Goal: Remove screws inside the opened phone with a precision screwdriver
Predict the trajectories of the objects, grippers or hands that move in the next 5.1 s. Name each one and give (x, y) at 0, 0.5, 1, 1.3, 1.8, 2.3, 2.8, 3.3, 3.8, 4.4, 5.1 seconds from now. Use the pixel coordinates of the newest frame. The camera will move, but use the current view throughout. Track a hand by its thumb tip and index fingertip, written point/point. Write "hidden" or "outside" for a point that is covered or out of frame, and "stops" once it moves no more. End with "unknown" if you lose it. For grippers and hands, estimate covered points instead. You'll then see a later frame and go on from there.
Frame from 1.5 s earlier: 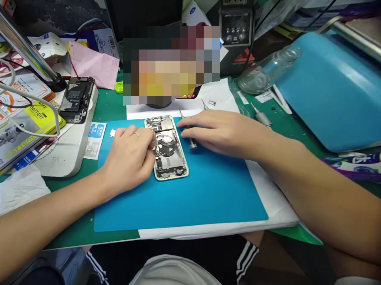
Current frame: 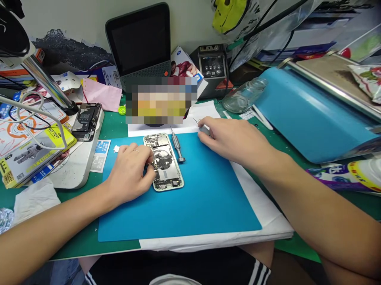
silver precision screwdriver: (207, 131) (211, 119) (221, 113) (234, 138) (214, 133) (197, 155) (193, 162) (184, 172) (181, 177) (179, 173) (180, 174)
right hand: (201, 131)/(200, 128) (210, 121)/(202, 121) (210, 123)/(205, 114) (209, 137)/(208, 125) (197, 142)/(203, 126) (190, 160)/(198, 148) (184, 171)/(195, 154) (180, 181)/(184, 161) (178, 186)/(189, 165) (178, 182)/(185, 162) (179, 184)/(188, 163)

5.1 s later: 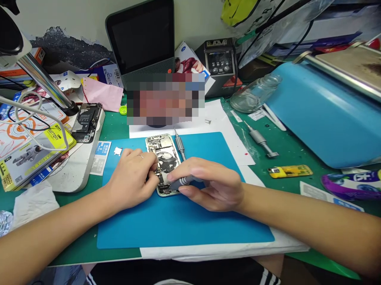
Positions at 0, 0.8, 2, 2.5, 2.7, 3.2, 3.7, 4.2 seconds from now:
silver precision screwdriver: (184, 181) (185, 178) (180, 185) (174, 187) (173, 189) (173, 190) (173, 191) (174, 187)
left hand: (151, 171)/(151, 173) (152, 170)/(153, 173) (157, 173)/(155, 173) (157, 174)/(154, 174) stops
right hand: (183, 191)/(194, 171) (184, 187)/(196, 166) (179, 195)/(183, 176) (178, 195)/(172, 189) (178, 196)/(169, 195) (173, 198)/(166, 196) (179, 198)/(166, 198) (172, 198)/(170, 191)

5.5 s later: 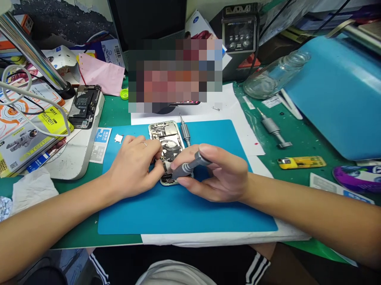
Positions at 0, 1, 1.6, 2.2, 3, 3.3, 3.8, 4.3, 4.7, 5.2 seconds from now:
silver precision screwdriver: (189, 167) (184, 168) (184, 170) (182, 177) (192, 145) (194, 136) (194, 136) (196, 136) (195, 137) (214, 129)
left hand: (159, 160)/(157, 162) (161, 160)/(157, 163) (160, 160)/(158, 161) (160, 160)/(159, 158) (163, 164)/(163, 165) (169, 165)/(164, 164) (168, 162)/(165, 166) (158, 156)/(151, 162) (151, 157)/(147, 159) (158, 171)/(157, 176)
right hand: (180, 179)/(205, 150) (179, 180)/(194, 155) (180, 180)/(194, 158) (180, 184)/(180, 177) (184, 162)/(208, 120) (187, 151)/(207, 108) (186, 151)/(206, 109) (187, 151)/(206, 110) (186, 152)/(205, 111) (194, 144)/(220, 100)

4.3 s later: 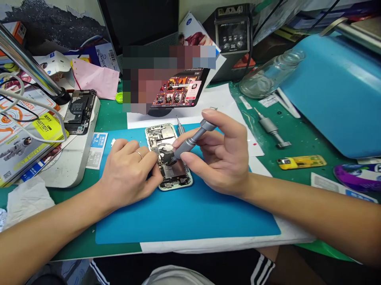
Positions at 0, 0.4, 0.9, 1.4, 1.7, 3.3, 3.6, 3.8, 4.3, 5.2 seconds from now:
dark gray precision screwdriver: (182, 131) (182, 131) (182, 131) (182, 131) (182, 131) (182, 131) (182, 131) (182, 131) (194, 138) (214, 152)
silver precision screwdriver: (192, 141) (191, 142) (210, 134) (205, 124) (216, 119) (195, 143) hidden hidden hidden hidden
left hand: (155, 161)/(148, 167) (148, 162)/(144, 164) (155, 177)/(154, 183) (173, 212)/(157, 209) (172, 219)/(157, 214) unknown
right hand: (184, 156)/(200, 115) (183, 156)/(199, 116) (191, 148)/(213, 104) (199, 127)/(189, 116) (207, 122)/(192, 116) (193, 156)/(178, 140) (193, 155)/(176, 143) (192, 158)/(175, 142) unknown

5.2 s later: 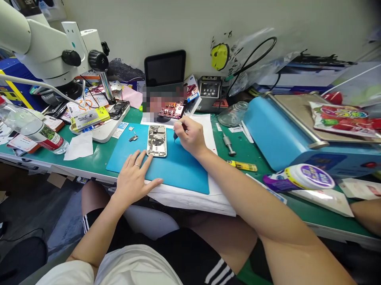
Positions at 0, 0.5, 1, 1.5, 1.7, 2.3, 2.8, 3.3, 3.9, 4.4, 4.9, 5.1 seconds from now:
dark gray precision screwdriver: (177, 133) (174, 127) (161, 135) stops
right hand: (175, 122)/(175, 128) (169, 128)/(165, 115) (156, 142)/(156, 125) (154, 142)/(153, 128) (153, 142)/(152, 128) (155, 140)/(152, 125) (157, 142)/(153, 126) (156, 142)/(153, 127) (159, 140)/(154, 126) (157, 141)/(154, 125) stops

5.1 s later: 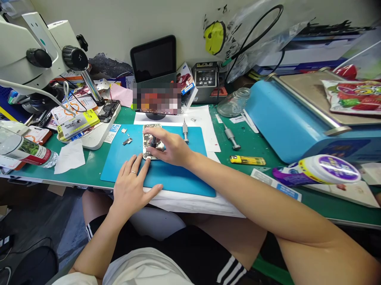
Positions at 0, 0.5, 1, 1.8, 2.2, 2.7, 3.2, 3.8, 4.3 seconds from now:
dark gray precision screwdriver: (155, 141) (155, 140) (158, 138) (156, 142) (159, 140) (157, 140) (157, 139) (147, 145) (150, 143)
right hand: (150, 147)/(144, 131) (150, 147)/(146, 129) (153, 145)/(151, 126) (148, 153)/(152, 138) (151, 148)/(154, 134) (151, 147)/(152, 131) (150, 148)/(152, 129) (147, 151)/(141, 139) (148, 149)/(143, 135)

